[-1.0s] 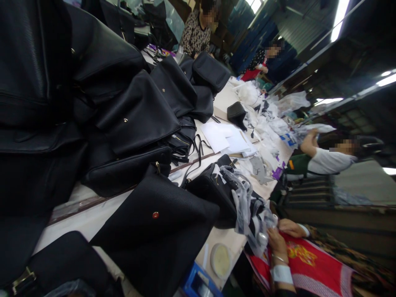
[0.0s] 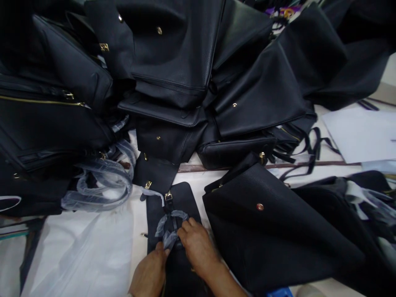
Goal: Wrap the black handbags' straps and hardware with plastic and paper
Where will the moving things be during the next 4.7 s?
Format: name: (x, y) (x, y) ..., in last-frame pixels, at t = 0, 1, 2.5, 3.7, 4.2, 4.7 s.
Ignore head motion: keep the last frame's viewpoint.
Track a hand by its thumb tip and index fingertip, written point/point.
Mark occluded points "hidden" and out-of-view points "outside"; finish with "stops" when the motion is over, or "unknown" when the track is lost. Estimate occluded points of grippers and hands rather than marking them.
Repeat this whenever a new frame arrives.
black handbag with gold zipper: (175, 252) (177, 259) (176, 265) (177, 267) outside outside
plastic-wrapped straps: (170, 231) (174, 228) (178, 225) (184, 223) (174, 238) (152, 259)
left hand: (164, 252)/(165, 249) (165, 249)/(165, 248) (160, 251)/(163, 248) (165, 245)/(166, 241) (145, 293)/(149, 286) unknown
right hand: (185, 236)/(181, 238) (181, 227)/(176, 227) (169, 229)/(166, 232) (181, 233)/(172, 228) (166, 253)/(160, 258) (163, 265)/(155, 264)

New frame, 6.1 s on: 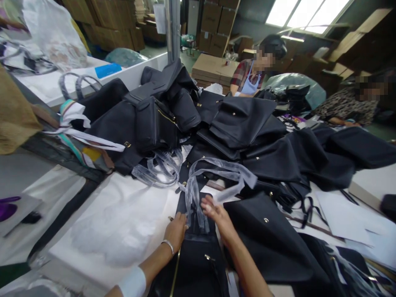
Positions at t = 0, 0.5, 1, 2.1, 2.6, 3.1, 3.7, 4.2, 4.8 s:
black handbag with gold zipper: (196, 260) (197, 239) (198, 222) (196, 257) (199, 257) (197, 252) (199, 225) (193, 277) (186, 288)

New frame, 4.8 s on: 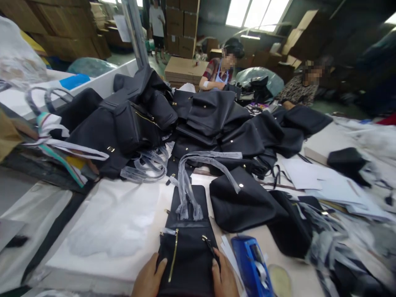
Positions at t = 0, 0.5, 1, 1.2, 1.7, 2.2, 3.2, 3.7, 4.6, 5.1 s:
black handbag with gold zipper: (187, 256) (187, 236) (200, 208) (200, 208) (200, 208) (200, 208) (189, 252) (189, 250) (185, 250) (182, 248)
black handbag with gold snap: (243, 200) (243, 200) (240, 199) (239, 192) (243, 199) (242, 191) (240, 197) stops
white wrapping paper sheet: hidden hidden hidden (268, 230) (259, 226) (279, 237) (199, 228) (184, 255) (165, 243) (161, 244)
right hand: (217, 260)/(215, 250) (217, 263)/(215, 253) (279, 228)/(277, 217) (281, 223)/(275, 214) (270, 227)/(269, 223) (299, 248)/(290, 236) (205, 228)/(201, 217) (190, 256)/(187, 241) (165, 252)/(162, 236) (166, 242)/(163, 227)

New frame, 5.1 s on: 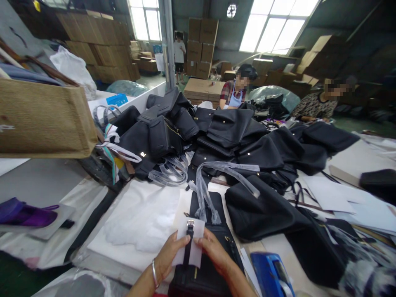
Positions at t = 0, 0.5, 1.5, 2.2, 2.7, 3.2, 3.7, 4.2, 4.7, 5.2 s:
black handbag with gold zipper: (204, 252) (206, 250) (210, 249) (211, 252) (211, 253) (210, 251) (210, 248) stops
white wrapping paper sheet: (190, 239) (194, 227) (192, 236) (191, 237) (192, 238) (196, 238) (196, 238) (197, 239) (194, 239) (198, 238)
left hand: (191, 235)/(195, 227) (195, 232)/(195, 221) (193, 232)/(194, 225) (192, 231)/(192, 224) (193, 232)/(192, 223) (199, 231)/(199, 225) (198, 233)/(199, 223) (199, 233)/(201, 224) (197, 230)/(199, 222) (200, 231)/(201, 227)
right hand: (196, 237)/(191, 226) (199, 226)/(204, 212) (200, 226)/(200, 223) (200, 227)/(197, 220) (202, 226)/(198, 220) (203, 227)/(200, 219) (202, 226)/(201, 223) (200, 225)/(200, 225) (206, 230)/(200, 225) (204, 228)/(200, 227)

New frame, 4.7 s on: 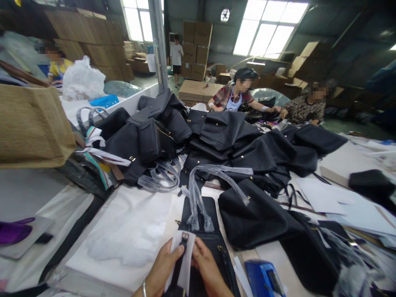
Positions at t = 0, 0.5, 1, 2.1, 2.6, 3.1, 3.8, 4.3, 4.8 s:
black handbag with gold zipper: (202, 257) (201, 259) (202, 265) (214, 253) (217, 255) (219, 258) (208, 256) (208, 255) (211, 251)
white wrapping paper sheet: (182, 254) (186, 254) (188, 252) (197, 249) (197, 251) (196, 253) (192, 246) (194, 248) (201, 245)
left hand: (185, 245)/(188, 235) (188, 246)/(190, 241) (191, 259)/(192, 243) (202, 251)/(200, 244) unknown
right hand: (194, 245)/(189, 238) (192, 242)/(189, 241) (194, 245)/(192, 247) (202, 242)/(202, 240) unknown

